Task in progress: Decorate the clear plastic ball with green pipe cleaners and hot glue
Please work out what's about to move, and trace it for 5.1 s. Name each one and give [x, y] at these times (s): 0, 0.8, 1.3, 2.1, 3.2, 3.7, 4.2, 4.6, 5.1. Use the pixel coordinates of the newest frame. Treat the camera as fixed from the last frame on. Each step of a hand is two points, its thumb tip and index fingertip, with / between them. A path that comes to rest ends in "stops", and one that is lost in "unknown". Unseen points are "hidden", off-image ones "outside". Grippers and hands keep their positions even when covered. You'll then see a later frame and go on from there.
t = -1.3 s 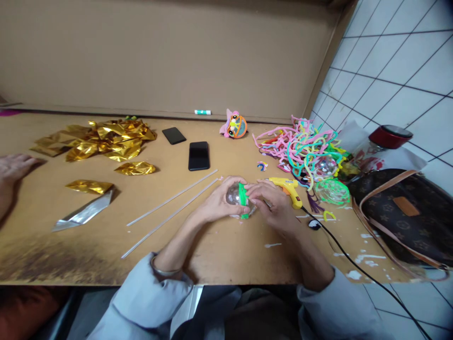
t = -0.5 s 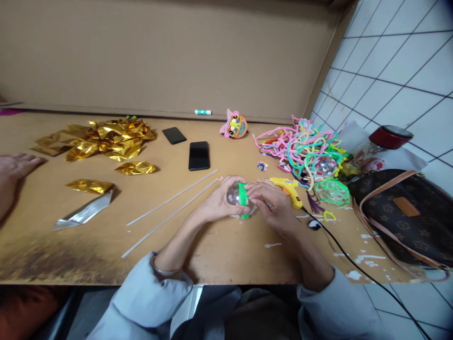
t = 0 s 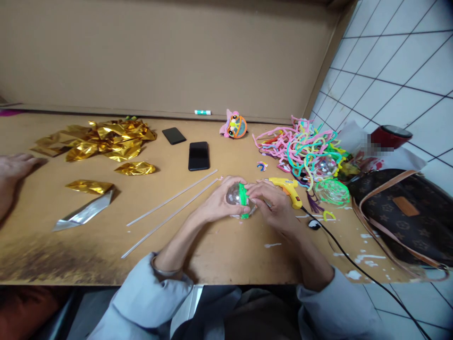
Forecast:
yellow hot glue gun: [287, 187] [287, 187] [287, 187] [287, 187] [287, 187] [285, 184] [285, 184] [287, 178] [284, 172]
left hand: [249, 211]/[245, 186] [250, 209]/[246, 187] [249, 209]/[246, 187] [249, 209]/[247, 188] [248, 205]/[243, 184] [247, 200]/[240, 180] stops
right hand: [252, 198]/[248, 203] [252, 197]/[248, 203] [253, 199]/[247, 205] [253, 198]/[249, 205] [257, 192]/[254, 193] [289, 180]/[295, 183] [279, 189]/[293, 192] [286, 186]/[294, 182] [279, 182]/[289, 176]

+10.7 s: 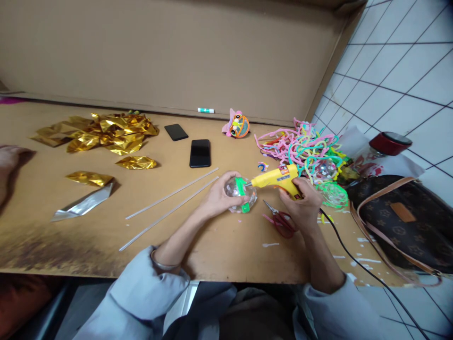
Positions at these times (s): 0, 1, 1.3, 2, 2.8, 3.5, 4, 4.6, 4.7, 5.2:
yellow hot glue gun: [278, 177] [278, 177] [281, 176] [278, 178] [283, 184] [289, 189] stops
right hand: [282, 187]/[286, 187] [281, 188]/[285, 186] [282, 187]/[287, 184] [277, 188]/[283, 184] [284, 185]/[288, 183] [257, 193]/[249, 193] [255, 196]/[248, 196] [250, 210]/[246, 195] [246, 213]/[246, 195] [244, 212]/[247, 193]

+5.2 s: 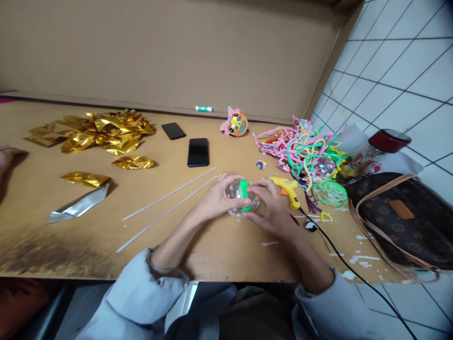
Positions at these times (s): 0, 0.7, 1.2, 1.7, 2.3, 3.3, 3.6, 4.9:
clear plastic ball with green band: [243, 197] [244, 198] [246, 199] [247, 198] [253, 201] [253, 202] [253, 202] [246, 188]
left hand: [250, 203]/[246, 181] [253, 214]/[251, 184] [250, 224]/[253, 185] [251, 219]/[254, 189] [253, 219]/[261, 202] [254, 221]/[263, 198] [254, 220]/[262, 197] [243, 210]/[239, 170]
right hand: [243, 211]/[246, 192] [245, 209]/[247, 190] [244, 209]/[248, 190] [262, 195]/[263, 180] [269, 186]/[255, 182] [271, 184]/[258, 184] [269, 185]/[260, 184] unknown

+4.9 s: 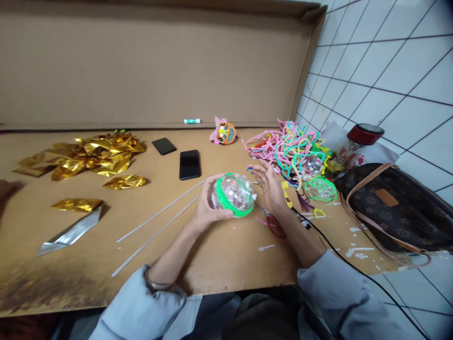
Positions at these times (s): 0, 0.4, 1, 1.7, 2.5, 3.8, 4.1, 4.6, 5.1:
clear plastic ball with green band: [234, 195] [210, 183] [213, 184] [221, 185] [243, 203] stops
left hand: [232, 216]/[226, 178] [183, 180]/[216, 170] [188, 181]/[217, 170] [203, 182]/[222, 173] [247, 223]/[248, 208] [248, 223]/[250, 201] [248, 223]/[250, 199] [246, 221]/[246, 193] [246, 220]/[246, 193]

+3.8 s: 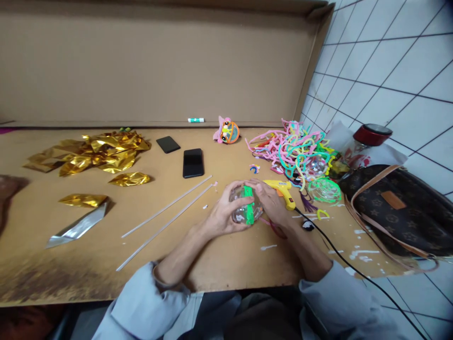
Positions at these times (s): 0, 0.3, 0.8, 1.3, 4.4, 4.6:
clear plastic ball with green band: [246, 205] [246, 204] [244, 205] [244, 205] [238, 197] [238, 195]
long green pipe cleaner: hidden hidden hidden hidden [327, 128] [306, 130]
left hand: [250, 223]/[253, 201] [250, 223]/[253, 199] [249, 221]/[249, 193] [249, 220]/[249, 193] [246, 213]/[242, 187] [246, 213]/[239, 181]
right hand: [257, 185]/[240, 187] [259, 186]/[239, 187] [255, 187]/[238, 184] [251, 191]/[237, 185] [322, 108]/[310, 108] [309, 135]/[298, 135]

